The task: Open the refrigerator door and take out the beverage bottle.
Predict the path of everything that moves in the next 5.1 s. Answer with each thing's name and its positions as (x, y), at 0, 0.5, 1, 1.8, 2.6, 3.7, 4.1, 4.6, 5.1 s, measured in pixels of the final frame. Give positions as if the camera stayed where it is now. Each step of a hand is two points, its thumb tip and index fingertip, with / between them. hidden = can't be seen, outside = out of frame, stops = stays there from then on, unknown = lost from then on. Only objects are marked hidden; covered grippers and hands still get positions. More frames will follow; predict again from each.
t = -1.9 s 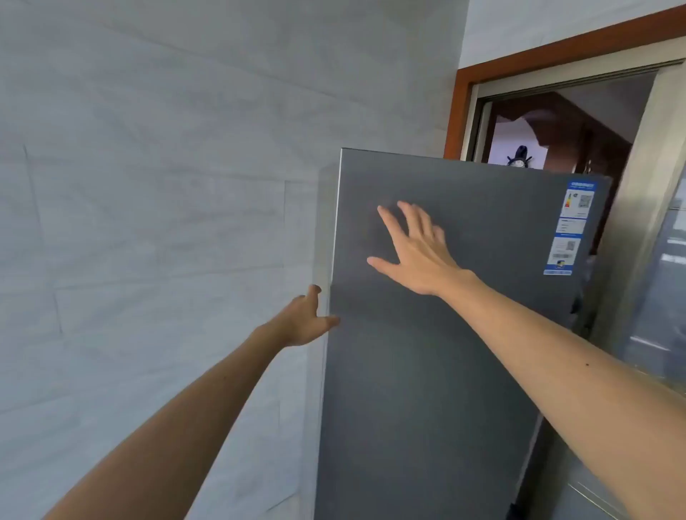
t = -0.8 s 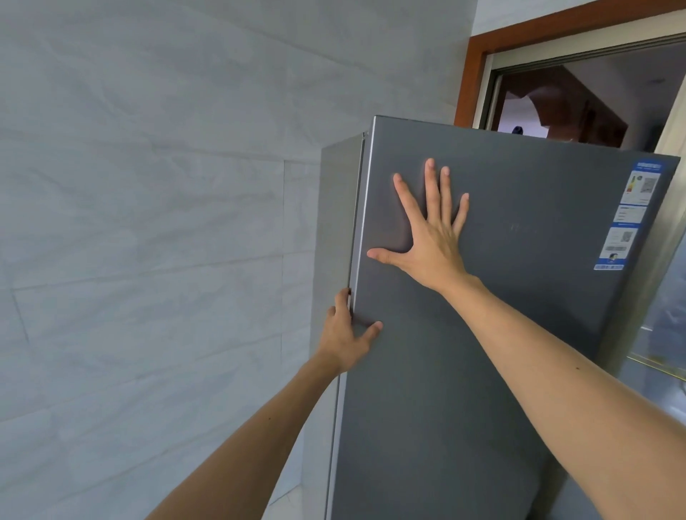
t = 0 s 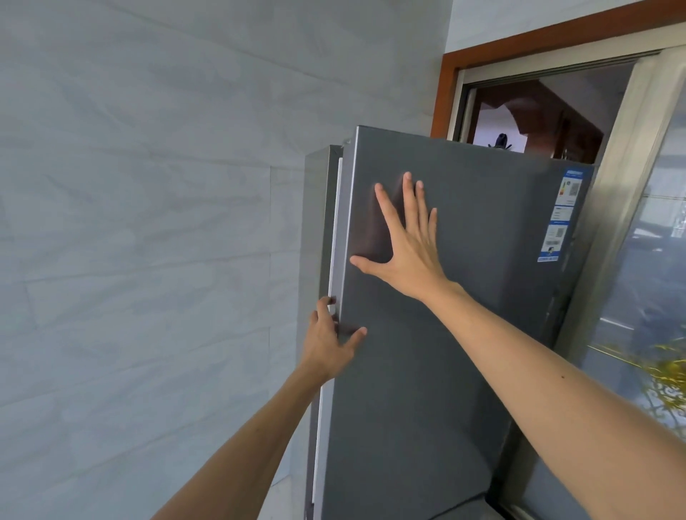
gray refrigerator door: (445, 327) (502, 389) (506, 402) (659, 429) outside (626, 358) stops
left hand: (365, 330)/(336, 300) (438, 390)/(387, 347) (493, 480)/(445, 378) outside outside (500, 444)/(471, 355) (354, 397)/(341, 327) (374, 365)/(358, 308) (407, 328)/(388, 287)
right hand: (350, 257)/(382, 185) (404, 293)/(477, 199) (509, 321)/(608, 211) outside outside (603, 399)/(627, 307) (431, 398)/(449, 321) (426, 364)/(438, 307) (457, 327)/(461, 285)

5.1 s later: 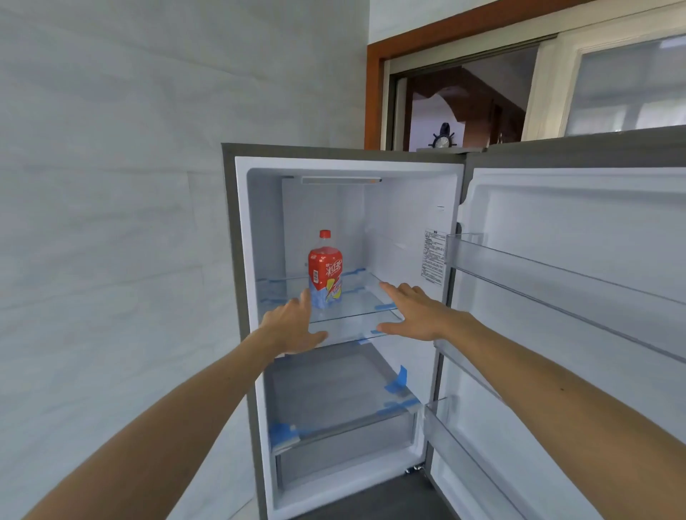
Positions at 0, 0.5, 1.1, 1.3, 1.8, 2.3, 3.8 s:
red-labeled beverage bottle: (325, 272) (325, 272) (325, 272) (325, 272) (325, 272) (332, 274) (267, 291)
red bottle cap: (325, 234) (325, 234) (325, 234) (325, 234) (324, 234) (331, 236) (261, 222)
left hand: (330, 332)/(310, 290) (330, 317)/(309, 287) (325, 299)/(307, 279) (322, 301)/(304, 285) (324, 304)/(309, 286) (308, 276)/(303, 288) (201, 312)/(234, 332)
right hand: (377, 325)/(382, 279) (376, 310)/(379, 273) (347, 281)/(352, 253) (331, 271)/(338, 246) (326, 271)/(322, 250) (326, 273)/(327, 254) (256, 278)/(257, 244)

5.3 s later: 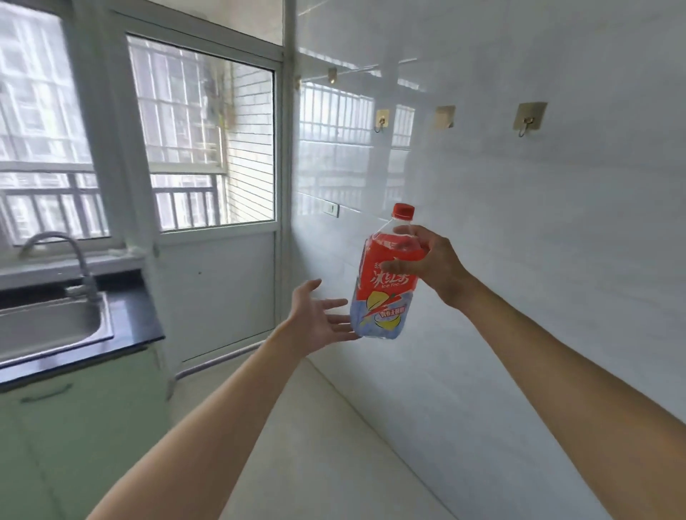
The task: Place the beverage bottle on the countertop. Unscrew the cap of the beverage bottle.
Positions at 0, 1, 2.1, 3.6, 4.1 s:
red-labeled beverage bottle: (387, 279) (63, 291) hidden hidden hidden
red bottle cap: (403, 211) (44, 215) hidden hidden hidden
left hand: (326, 283)/(347, 306) outside/(22, 342) unknown
right hand: (382, 260)/(391, 233) (66, 284)/(45, 245) unknown

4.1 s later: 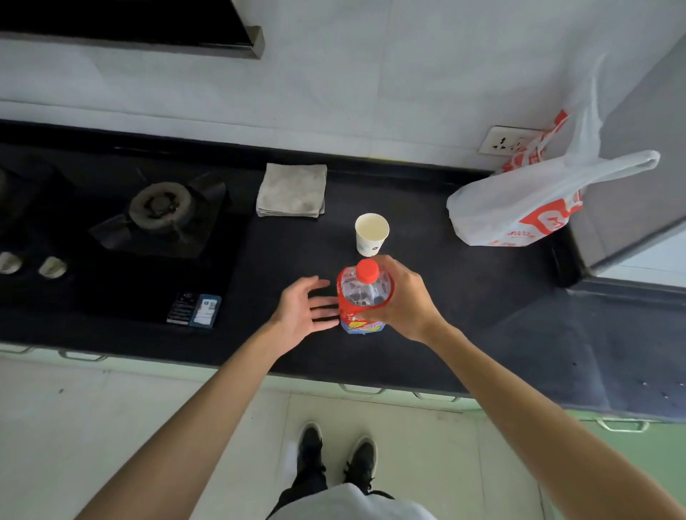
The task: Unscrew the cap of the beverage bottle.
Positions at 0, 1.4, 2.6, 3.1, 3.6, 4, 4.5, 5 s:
red bottle cap: (368, 270) (375, 271) (377, 275) (376, 271) (378, 273) (404, 263) (455, 325) (458, 327)
left hand: (318, 281)/(333, 286) (382, 319)/(377, 269) (381, 318)/(371, 271) (379, 318)/(370, 270) (380, 314)/(370, 267) (379, 317)/(371, 268) stops
right hand: (352, 314)/(363, 268) (360, 265)/(398, 281) (373, 287)/(367, 263) (375, 294)/(364, 273) (367, 283)/(367, 259) (401, 274)/(399, 255) (453, 336)/(455, 326) (453, 338)/(451, 302)

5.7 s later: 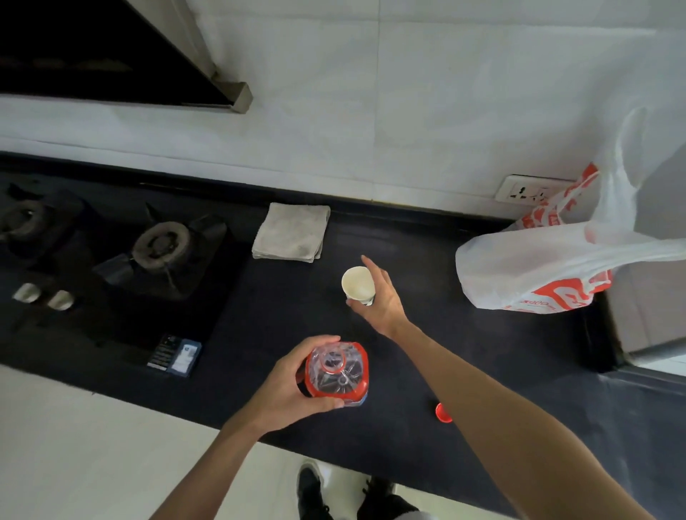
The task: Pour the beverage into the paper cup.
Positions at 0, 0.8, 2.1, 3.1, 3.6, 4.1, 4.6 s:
red-labeled beverage bottle: (338, 373) (338, 373) (349, 205) (308, 169) (299, 159) (290, 155) (290, 165)
white paper cup: (359, 286) (397, 319) (488, 228) (461, 209) (447, 209) (437, 214) (433, 216)
left hand: (345, 403)/(337, 339) (346, 408)/(337, 333) (380, 238)/(423, 137) (342, 203)/(407, 122) (329, 194)/(384, 114) (316, 192)/(371, 117) (319, 198)/(375, 118)
right hand: (350, 304)/(364, 259) (380, 332)/(406, 294) (470, 248)/(490, 176) (440, 228)/(463, 153) (427, 229)/(447, 157) (419, 233)/(437, 167) (416, 234)/(435, 170)

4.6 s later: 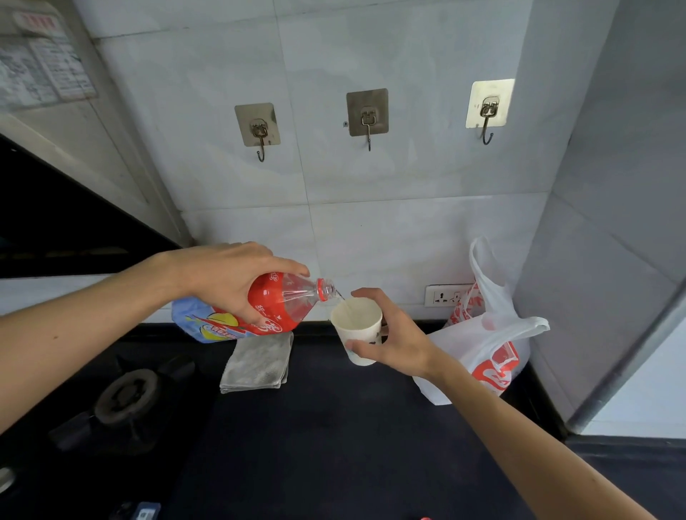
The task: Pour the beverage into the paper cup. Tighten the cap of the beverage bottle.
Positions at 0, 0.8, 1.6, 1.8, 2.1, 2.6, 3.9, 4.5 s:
red-labeled beverage bottle: (249, 307) (273, 373) (267, 430) (272, 439) (276, 448) (287, 461) (291, 478) (291, 481)
white paper cup: (358, 328) (347, 292) (339, 344) (339, 364) (341, 383) (349, 405) (346, 415) (339, 420)
left hand: (271, 327)/(306, 268) (292, 378)/(282, 322) (282, 446)/(268, 388) (286, 452)/(274, 396) (289, 462)/(279, 407) (295, 481)/(287, 428) (297, 506)/(290, 440) (295, 508)/(292, 441)
right hand: (348, 343)/(353, 295) (343, 299)/(353, 253) (342, 358)/(351, 306) (343, 379)/(350, 327) (343, 402)/(352, 349) (350, 428)/(356, 380) (346, 442)/(349, 394) (422, 507)/(429, 484)

